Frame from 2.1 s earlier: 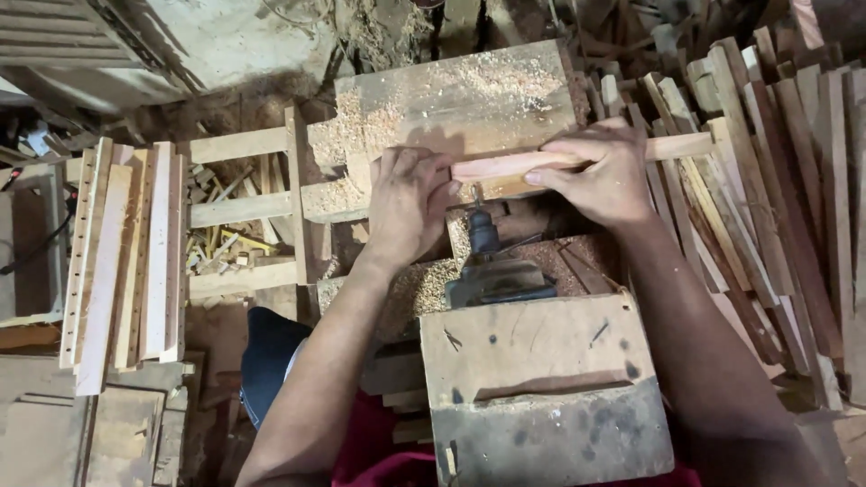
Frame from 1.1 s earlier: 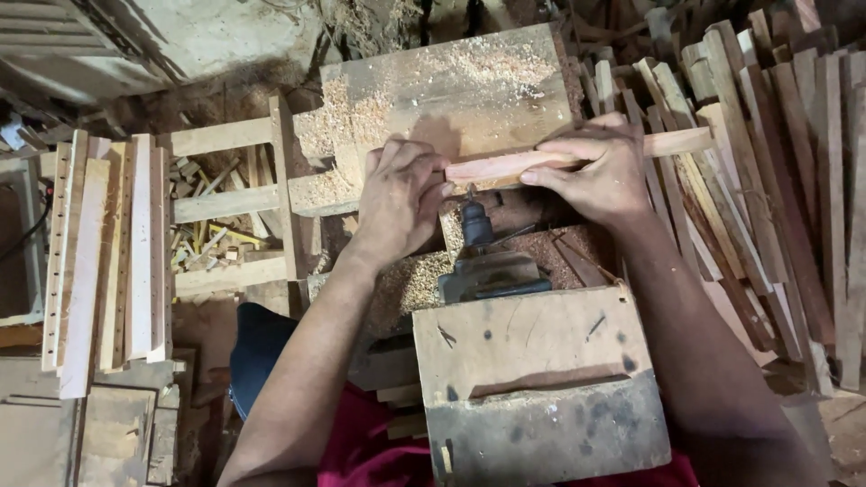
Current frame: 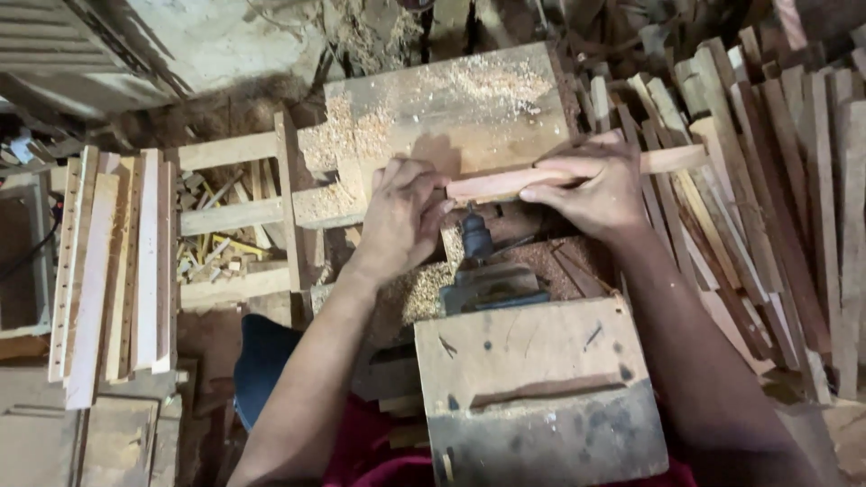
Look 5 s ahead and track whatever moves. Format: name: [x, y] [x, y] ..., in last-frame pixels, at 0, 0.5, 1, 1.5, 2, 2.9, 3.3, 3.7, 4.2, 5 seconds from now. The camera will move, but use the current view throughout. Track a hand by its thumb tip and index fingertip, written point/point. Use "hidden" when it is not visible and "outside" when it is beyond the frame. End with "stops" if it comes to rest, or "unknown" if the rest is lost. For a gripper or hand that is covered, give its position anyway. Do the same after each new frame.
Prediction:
pale pinkish wooden strip: [576, 172] [579, 178] [579, 173] [557, 158] [531, 165] [532, 168] [535, 180] [536, 188] [541, 159] [552, 170]
left hand: [454, 206]/[450, 187] [452, 210]/[449, 193] [452, 205]/[449, 188] [440, 194]/[438, 170] [412, 199]/[413, 181] [417, 197]/[419, 194] [416, 214]/[418, 200] [417, 217]/[421, 209] [431, 195]/[432, 175] [437, 203]/[437, 188]
right hand: [516, 195]/[534, 164] [521, 199]/[537, 168] [527, 196]/[544, 164] [500, 178]/[516, 139] [523, 182]/[537, 151] [523, 182]/[531, 172] [522, 200]/[539, 166] [535, 208]/[551, 176] [542, 184]/[557, 146] [545, 186]/[563, 152]

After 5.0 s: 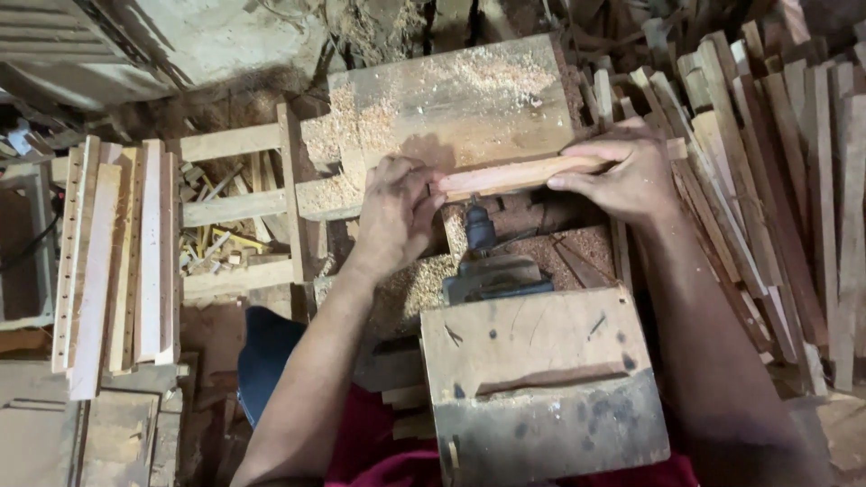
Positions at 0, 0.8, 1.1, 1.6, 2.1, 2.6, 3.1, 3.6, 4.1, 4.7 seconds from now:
pale pinkish wooden strip: [555, 166] [556, 159] [556, 183] [512, 151] [512, 163] [509, 174] [512, 179] [509, 171] [501, 158] [506, 170]
left hand: [441, 198]/[441, 184] [437, 195]/[439, 185] [443, 213]/[443, 200] [391, 182]/[400, 169] [410, 196]/[407, 176] [410, 205]/[410, 189] [409, 209]/[411, 204] [415, 203]/[413, 187] [407, 192]/[405, 172] [419, 201]/[418, 181]
right hand: [548, 183]/[566, 150] [549, 181]/[565, 157] [557, 203]/[572, 168] [539, 175]/[551, 143] [521, 181]/[535, 148] [524, 186]/[538, 156] [526, 191]/[541, 162] [523, 185]/[539, 155] [534, 171]/[546, 139] [548, 179]/[561, 144]

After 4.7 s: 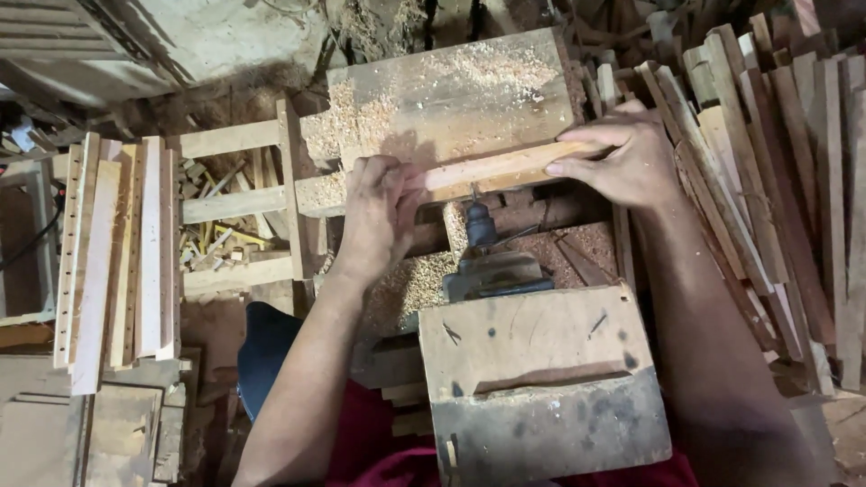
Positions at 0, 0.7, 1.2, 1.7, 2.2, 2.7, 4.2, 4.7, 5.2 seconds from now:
pale pinkish wooden strip: [506, 164] [507, 169] [504, 175] [448, 168] [446, 169] [450, 178] [467, 164] [471, 180] [472, 179]
left hand: [418, 195]/[417, 175] [418, 203]/[419, 185] [420, 207]/[418, 189] [422, 193]/[408, 167] [419, 188]/[407, 171] [421, 196]/[411, 180] [430, 186]/[428, 166] [438, 198]/[432, 180] [434, 202]/[430, 184]
right hand: [549, 172]/[562, 137] [551, 177]/[564, 146] [553, 181]/[565, 151] [503, 175]/[511, 142] [502, 172]/[508, 145] [506, 181]/[514, 154] [525, 169]/[535, 137] [524, 183]/[537, 154] [527, 181]/[540, 154]

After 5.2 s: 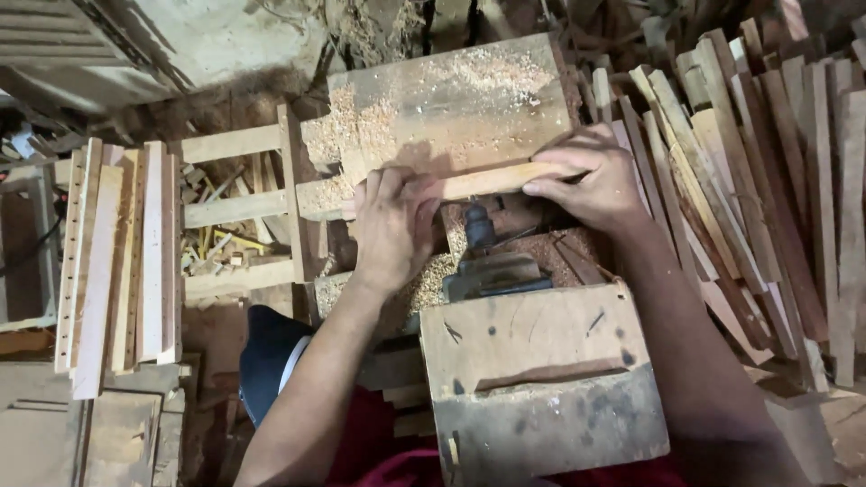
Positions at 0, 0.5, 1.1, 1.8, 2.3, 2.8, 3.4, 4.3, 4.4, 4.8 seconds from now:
pale pinkish wooden strip: [471, 184] [475, 192] [405, 178] [403, 194] [403, 195] [406, 206] [421, 176] [426, 181] [425, 186] [427, 196]
left hand: [433, 207]/[430, 189] [436, 212]/[434, 194] [425, 191]/[417, 170] [432, 200]/[423, 185] [431, 199]/[421, 185] [435, 210]/[425, 197] [431, 190]/[427, 169] [433, 191]/[428, 176] [433, 196]/[428, 182] [432, 205]/[428, 189]
right hand: [525, 186]/[538, 159] [529, 196]/[542, 166] [505, 174]/[507, 148] [506, 185]/[509, 162] [503, 188]/[511, 166] [510, 200]/[514, 175] [518, 170]/[523, 142] [523, 176]/[529, 152] [529, 179]/[534, 156] [529, 189]/[535, 164]

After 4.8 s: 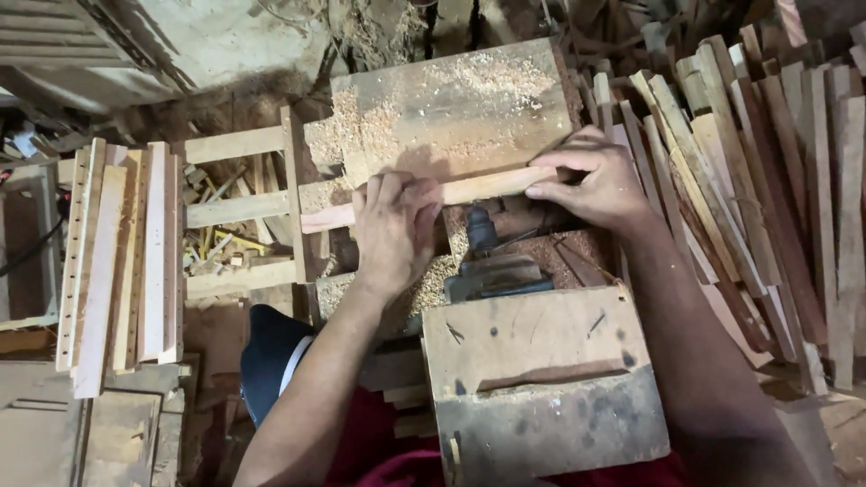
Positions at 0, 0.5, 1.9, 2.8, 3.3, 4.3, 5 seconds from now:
pale pinkish wooden strip: [429, 198] [427, 178] [365, 197] [364, 210] [365, 215] [383, 191] [385, 200]
left hand: [434, 207]/[430, 191] [432, 191]/[425, 178] [438, 195]/[433, 175] [441, 208]/[434, 190] [441, 211]/[438, 192] [442, 191]/[434, 172] [444, 201]/[439, 180]
right hand: [530, 192]/[537, 166] [519, 174]/[531, 151] [489, 188]/[491, 163] [499, 193]/[500, 176] [494, 200]/[492, 177] [509, 178]/[503, 155] [514, 186]/[509, 164]

